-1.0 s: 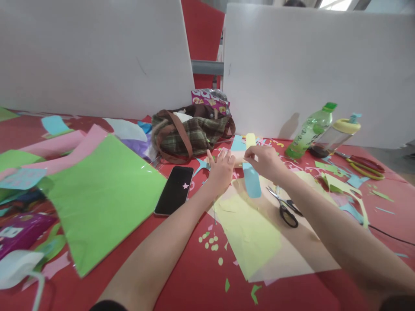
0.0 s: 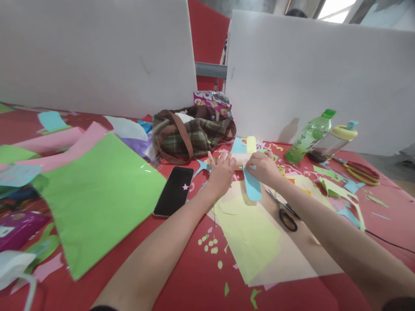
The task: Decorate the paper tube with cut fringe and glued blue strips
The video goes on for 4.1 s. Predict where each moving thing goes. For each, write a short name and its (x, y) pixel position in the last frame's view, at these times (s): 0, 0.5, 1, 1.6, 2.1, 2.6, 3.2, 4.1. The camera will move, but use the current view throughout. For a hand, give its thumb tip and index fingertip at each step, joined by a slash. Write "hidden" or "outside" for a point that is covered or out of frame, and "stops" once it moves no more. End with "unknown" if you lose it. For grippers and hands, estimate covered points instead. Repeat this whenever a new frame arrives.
green plaid bag with brown straps: (193, 135) (193, 135) (193, 135) (193, 135) (193, 135) (193, 135) (191, 126) (151, 117)
green plastic drink bottle: (309, 136) (309, 136) (309, 136) (309, 137) (325, 122) (311, 136) stops
right hand: (249, 165)/(249, 170) (250, 163)/(249, 169) (250, 160)/(249, 163) (307, 129)/(335, 118) (317, 119)/(345, 111) unknown

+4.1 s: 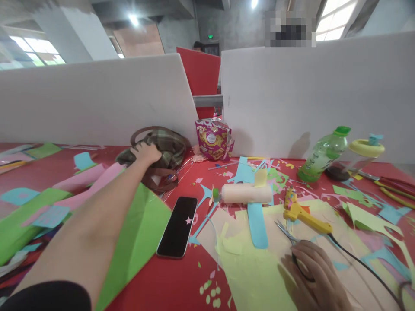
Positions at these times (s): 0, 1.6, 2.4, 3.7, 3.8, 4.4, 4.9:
small pink paper star: (198, 181) hidden (186, 213) stops
right hand: (292, 271)/(290, 261) (299, 278)/(291, 269) (299, 281)/(290, 272) (234, 246)/(230, 247) (234, 245)/(230, 247) (240, 237)/(239, 241) (272, 200)/(269, 204)

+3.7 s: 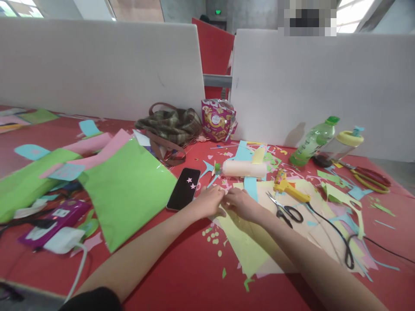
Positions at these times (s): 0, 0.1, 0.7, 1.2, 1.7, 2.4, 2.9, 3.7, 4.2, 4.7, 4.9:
left hand: (227, 217)/(222, 204) (227, 217)/(223, 204) (226, 215)/(220, 202) (236, 172)/(242, 166) (235, 167)/(240, 163) stops
right hand: (230, 206)/(226, 207) (230, 206)/(226, 207) (235, 200)/(235, 203) (265, 172)/(263, 176) (256, 169)/(255, 176) (253, 170)/(254, 176) (254, 166)/(253, 172) (244, 176)/(242, 177) (217, 233)/(215, 236) (222, 234)/(219, 236) (222, 235)/(218, 236)

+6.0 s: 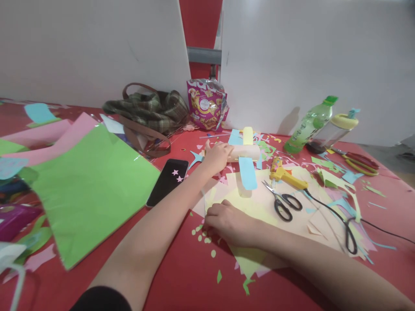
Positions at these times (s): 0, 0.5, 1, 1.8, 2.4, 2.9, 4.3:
right hand: (211, 231)/(209, 233) (212, 234)/(210, 235) (209, 238)/(211, 241) (251, 155)/(247, 161) stops

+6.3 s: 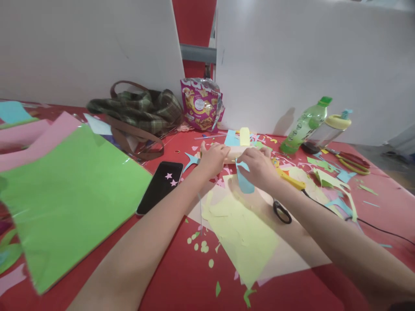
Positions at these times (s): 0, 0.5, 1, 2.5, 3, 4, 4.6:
right hand: (241, 165)/(239, 165) (198, 239)/(197, 238) (196, 239)/(195, 238) (252, 161)/(252, 167) (253, 160)/(252, 165) (252, 162)/(252, 168) (250, 163)/(252, 169)

